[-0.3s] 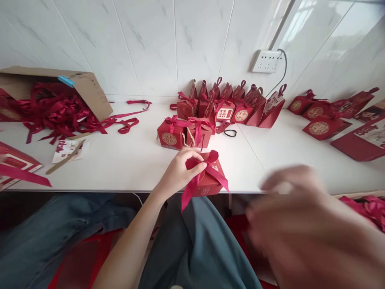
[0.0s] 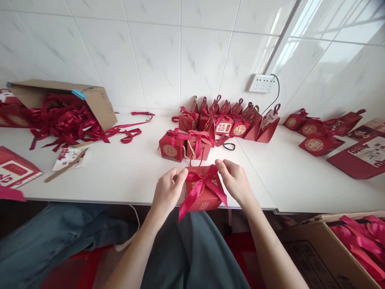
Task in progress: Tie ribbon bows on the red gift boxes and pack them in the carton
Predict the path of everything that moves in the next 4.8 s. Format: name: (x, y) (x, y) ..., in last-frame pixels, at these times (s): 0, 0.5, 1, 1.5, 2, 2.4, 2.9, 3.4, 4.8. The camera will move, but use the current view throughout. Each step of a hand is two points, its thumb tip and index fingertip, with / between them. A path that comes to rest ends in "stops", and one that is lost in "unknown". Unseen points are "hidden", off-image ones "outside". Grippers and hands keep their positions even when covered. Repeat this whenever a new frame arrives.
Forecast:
red gift box with ribbon bow: (203, 189) (203, 190) (205, 182) (204, 188) (205, 189) (215, 187) (219, 192) (220, 193) (229, 204)
left hand: (186, 169)/(179, 183) (188, 174)/(179, 188) (191, 173)/(183, 186) (189, 171)/(179, 185) (194, 175)/(190, 179) (222, 210)/(227, 215) (228, 224)/(238, 234) (235, 229)/(242, 240) (249, 250)/(264, 270)
right hand: (216, 159)/(224, 176) (221, 171)/(223, 183) (201, 207)/(188, 196) (189, 261)/(187, 258) (210, 207)/(222, 164) (214, 209)/(244, 174) (219, 215)/(256, 181) (219, 218)/(257, 182) (228, 225)/(276, 189)

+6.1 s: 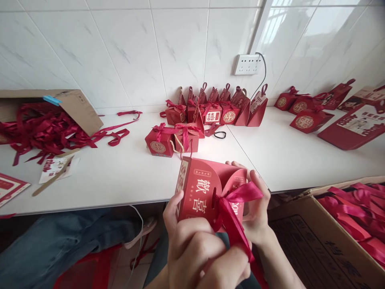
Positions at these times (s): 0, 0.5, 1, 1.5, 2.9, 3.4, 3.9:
red gift box with ribbon bow: (212, 193) (214, 192) (213, 192) (224, 167) hidden hidden (262, 134)
left hand: (224, 236)/(239, 250) (229, 233)/(245, 254) (227, 234)/(240, 250) (179, 172)/(179, 174) unknown
right hand: (214, 217)/(255, 173) (216, 215)/(256, 174) (216, 217)/(256, 174) (226, 187)/(251, 154) unknown

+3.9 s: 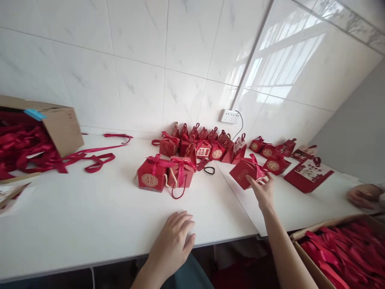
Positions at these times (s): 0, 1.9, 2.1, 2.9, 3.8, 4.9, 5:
red gift box with ribbon bow: (247, 173) hidden (279, 170) stops
red gift box with cord handle and ribbon: (181, 173) (181, 173) (181, 173) (189, 184) (191, 217) (196, 215) (201, 211)
left hand: (191, 234)/(198, 226) (190, 227)/(193, 229) (191, 231)/(196, 225) (186, 229)/(193, 223) (190, 228)/(183, 225) (120, 192)/(112, 202) (123, 183)/(120, 190)

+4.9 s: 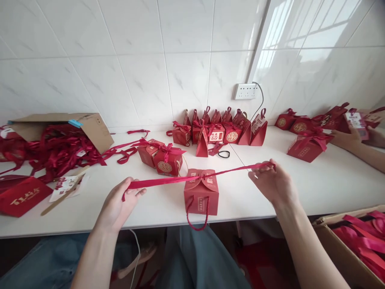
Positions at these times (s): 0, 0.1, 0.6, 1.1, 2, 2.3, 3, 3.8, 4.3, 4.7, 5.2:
red gift box with cord handle and ribbon: (201, 193) (203, 190) (201, 206) (204, 197) (201, 199) (203, 198) (206, 199) (210, 198) (210, 199) (207, 205) (207, 209)
left hand: (135, 176)/(132, 183) (133, 168)/(134, 174) (163, 124)/(188, 132) (204, 195)/(194, 188) (193, 187)/(194, 189) (191, 184)/(193, 187) (195, 186)/(197, 190) (200, 175)/(199, 179) (155, 154)/(152, 150) (151, 148)/(138, 136) (181, 123)/(183, 120)
right hand: (268, 156)/(271, 165) (269, 146)/(268, 154) (230, 113)/(212, 125) (205, 177)/(201, 179) (203, 188)/(203, 192) (204, 185)/(204, 190) (223, 181)/(221, 186) (327, 146)/(290, 156) (316, 140)/(282, 146) (271, 121)/(263, 120) (210, 113)/(210, 123)

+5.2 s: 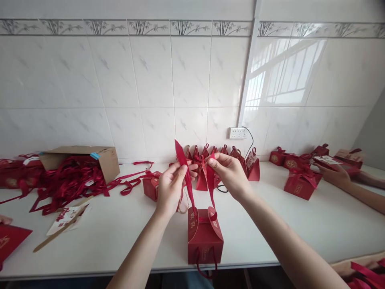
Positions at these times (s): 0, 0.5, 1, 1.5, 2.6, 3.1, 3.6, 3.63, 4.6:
left hand: (186, 165)/(188, 161) (200, 166)/(201, 173) (211, 174)/(204, 189) (202, 167)/(204, 169) (207, 207)/(216, 209) (176, 193)/(179, 193) (158, 212)/(157, 213) (158, 213)/(157, 214) (191, 221)/(185, 239)
right hand: (207, 160)/(208, 165) (209, 152)/(213, 155) (195, 156)/(200, 155) (209, 167)/(214, 170) (213, 192)/(203, 191) (240, 182)/(243, 178) (263, 207)/(269, 201) (263, 209)/(269, 202) (218, 213)/(221, 230)

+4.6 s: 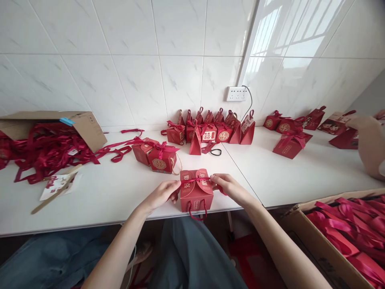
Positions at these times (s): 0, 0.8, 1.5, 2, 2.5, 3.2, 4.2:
red gift box with cord handle and ribbon: (196, 191) (195, 191) (191, 197) stops
left hand: (183, 181)/(177, 196) (177, 185)/(166, 191) (166, 191)/(163, 199) (175, 190)/(174, 192) (187, 174)/(189, 176) (186, 174)/(184, 176) (191, 184)/(192, 189)
right hand: (208, 173)/(211, 187) (211, 184)/(215, 190) (194, 182)/(193, 188) (193, 181)/(185, 182) (190, 182)/(187, 179) (189, 181)/(199, 181) (191, 181)/(198, 183)

